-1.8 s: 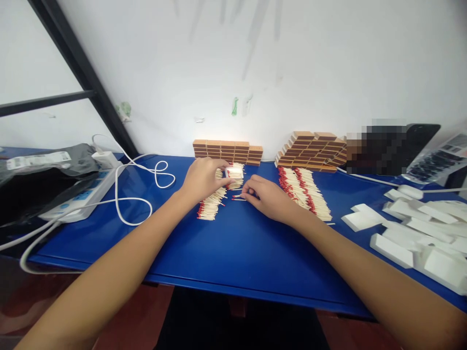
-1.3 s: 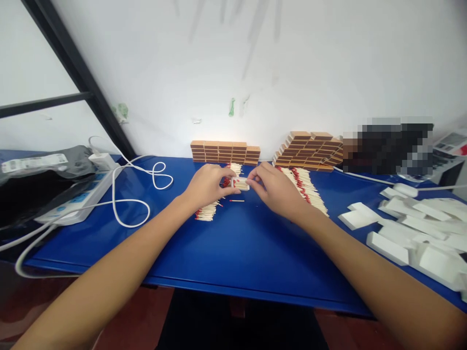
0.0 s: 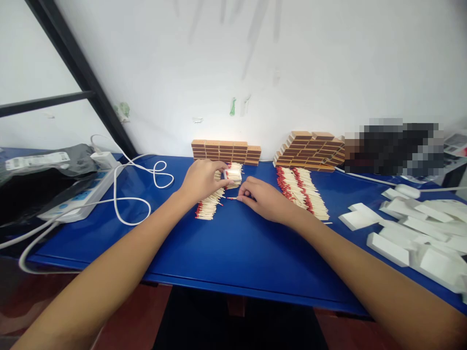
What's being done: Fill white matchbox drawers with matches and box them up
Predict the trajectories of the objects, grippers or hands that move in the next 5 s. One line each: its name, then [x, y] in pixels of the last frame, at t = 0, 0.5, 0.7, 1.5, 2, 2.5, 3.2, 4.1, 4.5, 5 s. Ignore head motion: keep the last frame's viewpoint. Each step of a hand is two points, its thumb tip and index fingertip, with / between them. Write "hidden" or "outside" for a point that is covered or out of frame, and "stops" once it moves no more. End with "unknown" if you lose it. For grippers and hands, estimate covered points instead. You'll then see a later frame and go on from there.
white matchbox drawer with matches: [233, 175] [244, 184] [245, 186] [246, 185] [230, 167] [232, 170] [232, 169] [231, 171] stops
red-tipped wooden match: [233, 198] [244, 179] [244, 181] [245, 181] hidden hidden hidden hidden hidden hidden
left hand: [232, 180]/[227, 170] [242, 194]/[238, 180] [244, 196]/[239, 182] [246, 195]/[241, 183] [229, 173]/[224, 165] [230, 176]/[225, 166] [230, 175]/[225, 166] [231, 177]/[226, 169] stops
right hand: [242, 196]/[242, 200] [251, 181]/[252, 184] [249, 183]/[250, 185] [249, 182]/[250, 184] [240, 190]/[236, 189] [238, 190]/[233, 190] [240, 189]/[240, 193] [247, 192]/[250, 196] [247, 195]/[250, 198] [250, 197]/[252, 199]

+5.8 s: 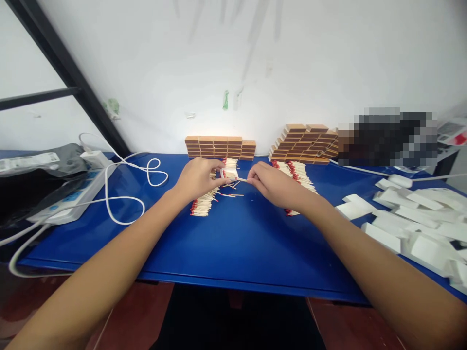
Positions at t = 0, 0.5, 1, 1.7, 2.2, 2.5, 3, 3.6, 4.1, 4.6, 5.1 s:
white matchbox drawer with matches: [230, 174] [238, 180] [228, 169] [229, 170] [229, 172] [238, 180] [242, 182] [239, 178] [242, 181] [235, 171] [229, 166]
red-tipped wooden match: [228, 196] [228, 196] [228, 196] [224, 206] [227, 205] [241, 172] [241, 176] hidden hidden hidden hidden
left hand: [230, 181]/[225, 171] [239, 188]/[234, 176] [230, 176]/[223, 165] [230, 177]/[224, 167] [229, 177]/[224, 168] [239, 188]/[234, 176] [244, 190]/[237, 179] [238, 187]/[233, 175] [243, 192]/[237, 180] [235, 180]/[229, 169] [228, 174]/[223, 163]
right hand: [251, 179]/[251, 184] [249, 177]/[247, 179] [240, 195]/[243, 196] [232, 203]/[233, 208] [232, 201]/[237, 206] [249, 172]/[250, 175] [243, 177]/[247, 180] [246, 180]/[247, 184] [244, 180]/[246, 181] [247, 172]/[249, 176] [243, 187]/[244, 191]

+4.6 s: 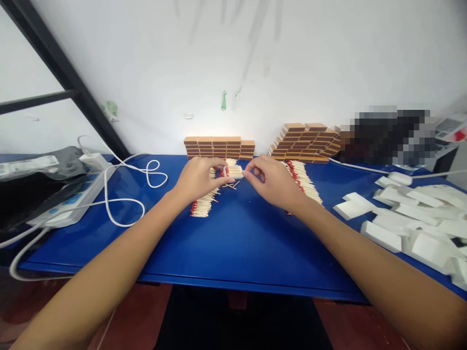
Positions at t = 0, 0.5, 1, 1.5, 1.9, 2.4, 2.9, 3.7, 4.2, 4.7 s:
white matchbox drawer with matches: [233, 172] [228, 167] [229, 168] [228, 168] [228, 169] [230, 173] [239, 179] [225, 165] stops
red-tipped wooden match: hidden [234, 188] [231, 189] [236, 187] [235, 188] [239, 180] [240, 175] hidden hidden hidden
left hand: [234, 181]/[228, 170] [227, 175]/[221, 164] [226, 174]/[222, 164] [226, 175]/[222, 166] [228, 175]/[223, 166] [231, 181]/[225, 171] [238, 188]/[233, 176] [225, 172]/[219, 164] stops
right hand: [246, 173]/[248, 177] [243, 187]/[243, 191] [232, 188]/[235, 189] [244, 187]/[247, 189] [242, 188]/[241, 186] [246, 180]/[247, 184] [243, 180]/[246, 180] [238, 182]/[235, 182] [233, 187]/[228, 184] [239, 190]/[240, 193]

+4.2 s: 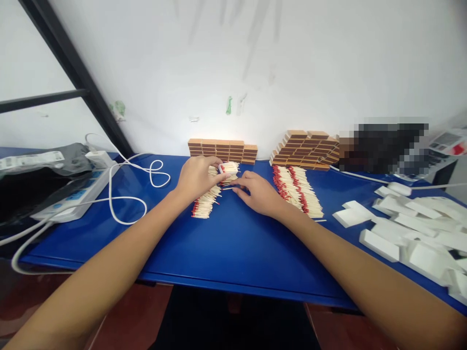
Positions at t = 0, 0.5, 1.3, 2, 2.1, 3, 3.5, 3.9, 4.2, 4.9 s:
white matchbox drawer with matches: [228, 168] [228, 169] [230, 172] [230, 173] [231, 173] [235, 181] stops
red-tipped wooden match: hidden [235, 195] [240, 195] [238, 196] [238, 196] [246, 177] stops
left hand: [227, 174]/[222, 166] [228, 175]/[223, 167] [230, 178]/[225, 169] [231, 179]/[225, 170] [232, 180]/[225, 171] [235, 187]/[232, 177] stops
right hand: [235, 189]/[230, 187] [241, 192]/[242, 195] [249, 193]/[250, 198] [246, 193]/[248, 197] [247, 192]/[248, 197] [256, 176]/[255, 181] stops

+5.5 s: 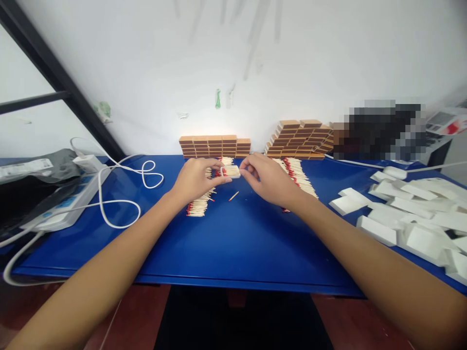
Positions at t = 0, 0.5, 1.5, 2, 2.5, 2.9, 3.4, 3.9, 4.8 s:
white matchbox drawer with matches: [230, 171] [222, 163] [223, 165] [224, 167] [227, 171] [237, 181] [226, 167] [223, 163] [222, 167]
red-tipped wooden match: hidden hidden [233, 194] [233, 195] [235, 178] [235, 176] hidden hidden hidden
left hand: [231, 179]/[226, 169] [223, 169]/[216, 162] [224, 171]/[217, 164] [225, 172]/[218, 164] [229, 179]/[223, 169] [239, 190]/[233, 179] [228, 174]/[221, 165] [223, 170]/[216, 162] [224, 173]/[217, 165]
right hand: [245, 170]/[243, 174] [235, 183]/[223, 185] [237, 197]/[233, 199] [235, 197]/[236, 196] [240, 178]/[242, 181] [240, 175]/[241, 178] [240, 175]/[239, 179] [231, 181]/[231, 184] [235, 194]/[238, 195]

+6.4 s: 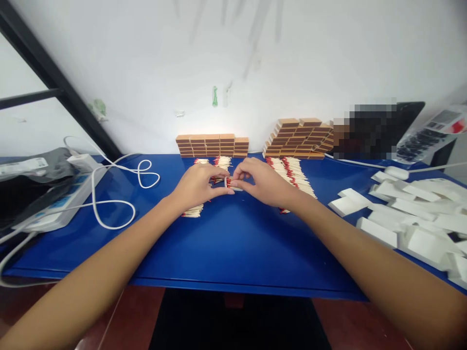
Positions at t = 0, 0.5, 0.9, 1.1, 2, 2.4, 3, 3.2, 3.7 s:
white matchbox drawer with matches: [233, 184] [233, 182] [231, 182] [231, 182] [233, 183] [232, 181] [219, 164] stops
left hand: [235, 194]/[231, 181] [235, 192]/[228, 181] [234, 191]/[228, 181] [235, 192]/[229, 181] [236, 191]/[231, 183] [236, 191]/[229, 181] [220, 171]/[212, 162] [217, 168]/[210, 160] [216, 171]/[211, 162]
right hand: [232, 182]/[236, 185] [234, 183]/[236, 187] [238, 183]/[232, 185] [241, 183]/[232, 186] [234, 182]/[236, 182] [236, 179]/[236, 182] [232, 178]/[231, 180] [225, 183]/[223, 185] [225, 184]/[225, 185]

